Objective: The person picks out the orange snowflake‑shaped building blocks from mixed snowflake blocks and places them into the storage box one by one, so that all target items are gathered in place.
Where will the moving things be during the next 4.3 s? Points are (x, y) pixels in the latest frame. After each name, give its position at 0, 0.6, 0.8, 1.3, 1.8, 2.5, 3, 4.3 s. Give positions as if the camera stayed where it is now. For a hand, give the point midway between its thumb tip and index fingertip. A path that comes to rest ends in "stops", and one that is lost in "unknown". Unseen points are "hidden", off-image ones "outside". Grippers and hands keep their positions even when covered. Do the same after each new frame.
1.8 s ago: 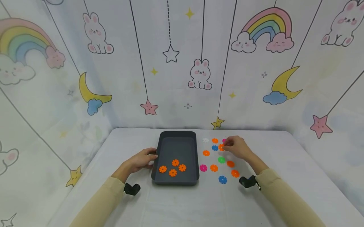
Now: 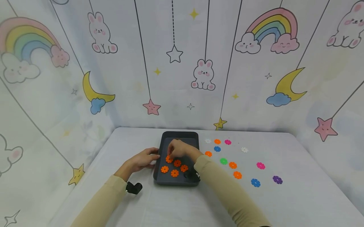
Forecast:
right hand: (170, 158) (169, 159) (170, 158) (186, 152) (218, 154) (235, 165) (235, 167) (236, 164)

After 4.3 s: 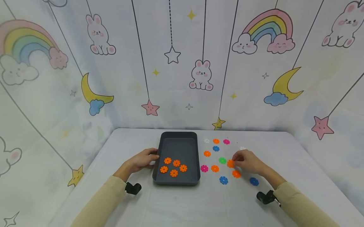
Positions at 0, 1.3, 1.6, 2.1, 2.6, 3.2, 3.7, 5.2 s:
orange snowflake block: (231, 163) (191, 155) (187, 157) (186, 158) stops
right hand: (234, 163) (193, 154) (189, 156) (187, 158) (187, 158) (195, 152) (219, 154) (238, 175)

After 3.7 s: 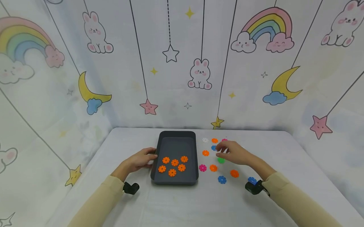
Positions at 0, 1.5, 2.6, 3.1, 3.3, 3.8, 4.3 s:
orange snowflake block: (234, 173) (235, 172) (217, 159) (201, 152) (194, 150) (181, 146) (175, 151)
right hand: (217, 154) (236, 175) (220, 159) (204, 153) (197, 150) (182, 146) (177, 149)

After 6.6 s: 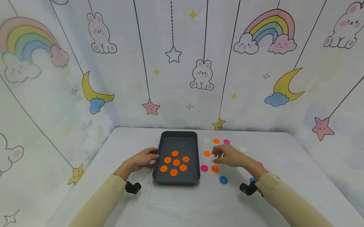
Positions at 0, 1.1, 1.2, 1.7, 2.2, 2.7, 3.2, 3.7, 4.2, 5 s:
orange snowflake block: (215, 168) (215, 168) (215, 168) (216, 168) (217, 167) (205, 152) (191, 148) (186, 148) stops
right hand: (214, 159) (216, 170) (216, 170) (218, 169) (218, 167) (208, 153) (193, 148) (187, 147) (184, 149) (184, 150)

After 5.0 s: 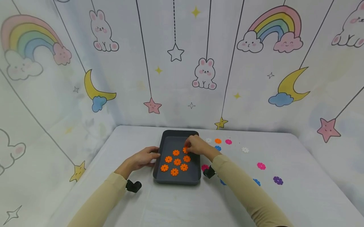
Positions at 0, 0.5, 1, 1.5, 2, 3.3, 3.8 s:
orange snowflake block: (218, 141) (218, 141) (218, 141) (218, 141) (218, 140) (210, 140) (185, 142)
right hand: (186, 150) (187, 148) (203, 142) (220, 138) (219, 142) (213, 139) (188, 142)

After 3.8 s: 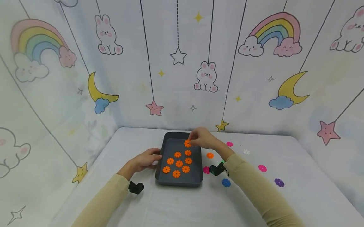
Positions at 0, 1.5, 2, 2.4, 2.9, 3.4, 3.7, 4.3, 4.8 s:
orange snowflake block: (188, 143) (169, 151) stops
orange snowflake block: (210, 155) (210, 155) (210, 155) (210, 155) (210, 155) (210, 155) (210, 155) (211, 155) (201, 146)
right hand: (190, 143) (172, 147) (180, 142) (195, 144) (210, 152) (211, 156) (211, 156) (213, 154) (204, 146)

